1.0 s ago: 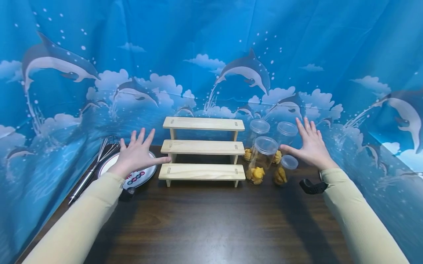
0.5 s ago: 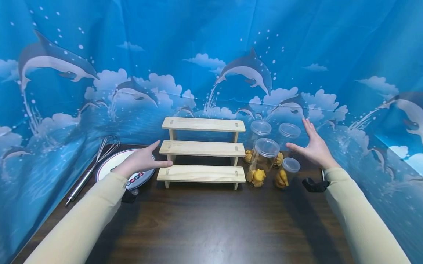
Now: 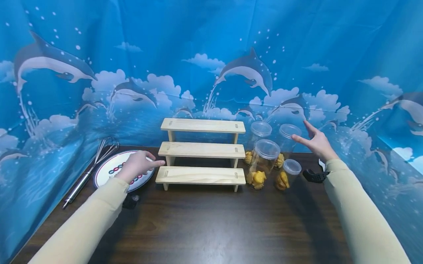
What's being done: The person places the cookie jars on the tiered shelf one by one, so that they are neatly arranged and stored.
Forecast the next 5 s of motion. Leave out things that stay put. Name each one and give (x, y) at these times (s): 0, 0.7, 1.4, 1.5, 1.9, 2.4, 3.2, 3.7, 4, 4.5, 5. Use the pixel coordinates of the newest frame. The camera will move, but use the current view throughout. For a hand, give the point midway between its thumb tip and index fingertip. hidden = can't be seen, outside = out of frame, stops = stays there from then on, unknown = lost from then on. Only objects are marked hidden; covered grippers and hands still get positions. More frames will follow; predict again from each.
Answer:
tall clear jar of yellow and brown cookies: (285, 146) (284, 145) (286, 144) (287, 143) (293, 135) (305, 118) (280, 97) (248, 98) (230, 98) (209, 100) (190, 101)
left hand: (154, 162) (155, 176) stops
right hand: (296, 128) (290, 131) (293, 131) (295, 131) (302, 121) (320, 100) (291, 77) (255, 77) (235, 77) unknown

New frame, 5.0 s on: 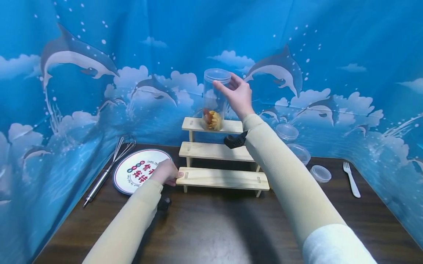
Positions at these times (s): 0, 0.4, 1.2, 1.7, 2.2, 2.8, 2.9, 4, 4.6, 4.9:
tall clear jar of swirl cookies: (283, 140) (283, 140) (283, 140) (283, 140) (283, 140) (283, 140) (283, 140) (283, 145) (290, 144) (296, 140)
right hand: (216, 77) (218, 75) (273, 90) (296, 107) (306, 124) (291, 131) (289, 132) (287, 133) (296, 131) (302, 126)

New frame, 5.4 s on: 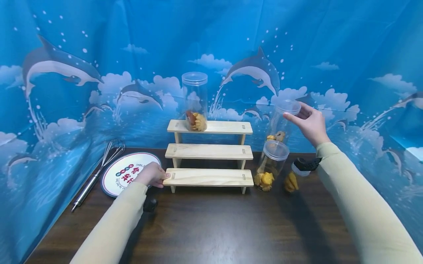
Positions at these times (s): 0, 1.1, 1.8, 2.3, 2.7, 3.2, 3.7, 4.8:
tall clear jar of swirl cookies: (282, 123) (247, 102) (229, 103) stops
right hand: (285, 108) (253, 80) (233, 83) (233, 81) (234, 83) (253, 94) (268, 110) (273, 143)

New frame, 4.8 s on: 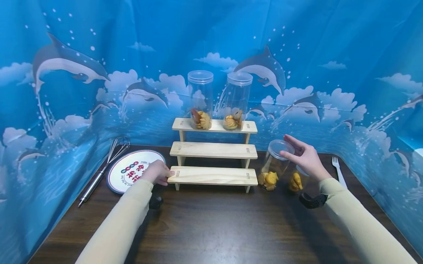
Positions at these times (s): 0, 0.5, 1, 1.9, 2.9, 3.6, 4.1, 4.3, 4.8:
tall clear jar of yellow cookies: (274, 165) (275, 165) (275, 165) (277, 156) (263, 138) (224, 135) (210, 131) (206, 129) (204, 128)
right hand: (278, 143) (279, 147) (279, 148) (283, 138) (267, 117) (226, 113) (208, 110) (203, 109) (202, 106)

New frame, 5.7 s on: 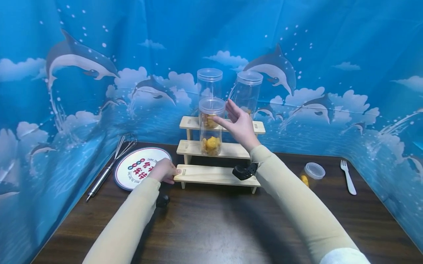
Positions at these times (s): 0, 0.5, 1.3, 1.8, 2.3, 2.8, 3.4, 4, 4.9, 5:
small clear cookie jar: (310, 177) (310, 177) (310, 177) (310, 177) (310, 177) (312, 179) (310, 178) (304, 166) (267, 144) (262, 143)
right hand: (217, 108) (227, 117) (276, 144) (305, 156) (316, 165) (312, 170) (311, 169) (304, 157) (268, 133) (263, 131)

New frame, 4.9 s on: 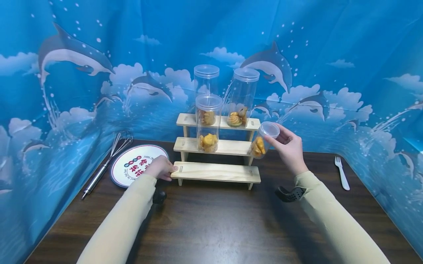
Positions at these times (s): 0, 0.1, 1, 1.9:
small clear cookie jar: (264, 140) (259, 139) (242, 135) (242, 135)
right hand: (264, 130) (259, 129) (239, 124) (241, 123)

